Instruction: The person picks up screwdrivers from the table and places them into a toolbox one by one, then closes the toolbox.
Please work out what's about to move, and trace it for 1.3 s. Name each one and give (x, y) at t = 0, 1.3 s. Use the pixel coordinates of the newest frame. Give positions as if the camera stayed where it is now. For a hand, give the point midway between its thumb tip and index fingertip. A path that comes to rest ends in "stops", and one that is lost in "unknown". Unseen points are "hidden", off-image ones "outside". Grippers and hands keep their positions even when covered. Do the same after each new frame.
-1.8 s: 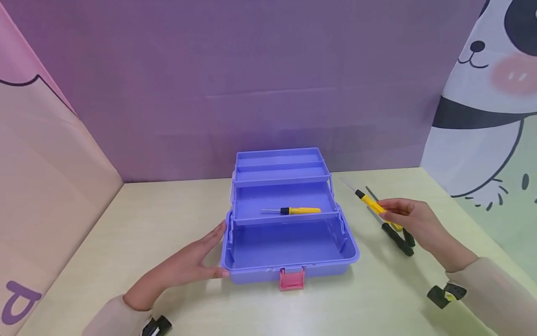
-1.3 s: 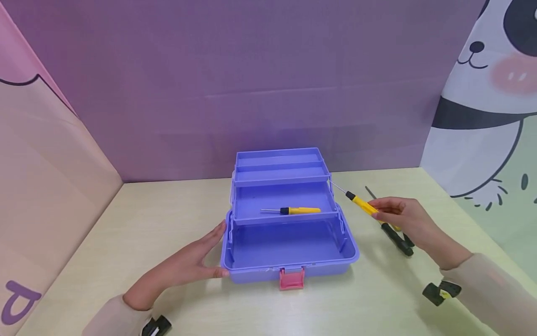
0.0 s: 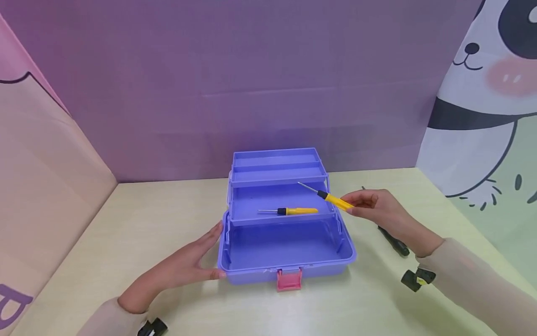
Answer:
yellow screwdriver with black collar: (329, 198) (309, 196)
right hand: (335, 205) (317, 199)

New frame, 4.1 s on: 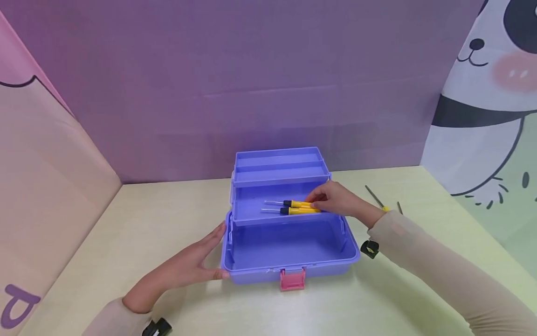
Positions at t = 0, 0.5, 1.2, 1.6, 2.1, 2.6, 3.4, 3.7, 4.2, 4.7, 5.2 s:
right hand: (300, 204) (302, 200) (321, 199) (337, 200) (344, 204) (352, 211) (371, 214) (379, 215) (387, 217) (393, 217) (391, 220)

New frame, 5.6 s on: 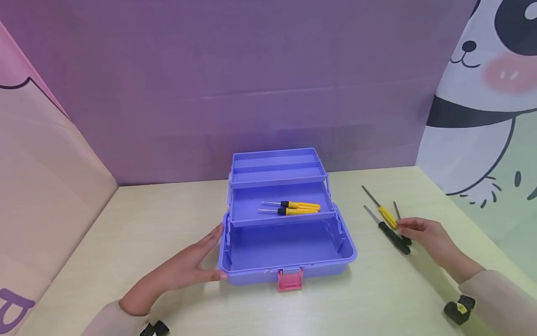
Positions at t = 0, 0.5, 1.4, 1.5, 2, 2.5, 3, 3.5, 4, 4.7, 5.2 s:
small black-handled screwdriver: (400, 222) (400, 222) (400, 224) (400, 224) (394, 224) (395, 223) (401, 220) (402, 217) (408, 214) (408, 211) (401, 208)
right hand: (385, 224) (388, 224) (394, 232) (394, 233) (394, 236) (397, 233) (402, 230) (409, 222) (418, 219) (420, 217) (415, 214)

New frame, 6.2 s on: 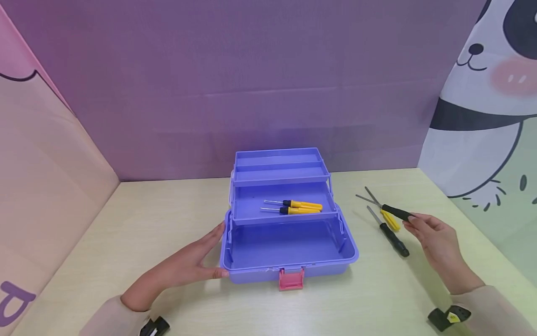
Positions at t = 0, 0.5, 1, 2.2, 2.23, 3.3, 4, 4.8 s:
small black-handled screwdriver: (387, 208) (377, 208) (372, 206) (368, 204) (368, 204) (352, 204) (332, 202) (317, 198)
right hand: (398, 213) (388, 214) (384, 214) (381, 211) (381, 211) (366, 209) (345, 204) (330, 197)

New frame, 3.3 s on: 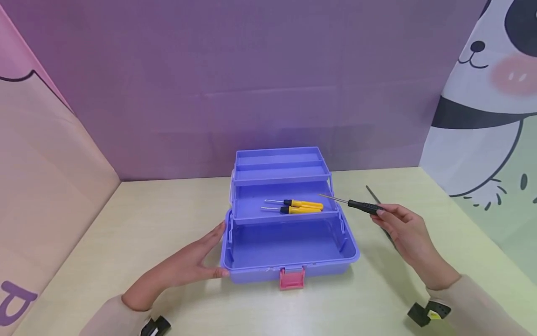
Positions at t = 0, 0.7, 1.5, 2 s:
small black-handled screwdriver: (353, 203) (332, 202) (317, 198) (309, 198)
right hand: (367, 208) (346, 203) (331, 196) (322, 195)

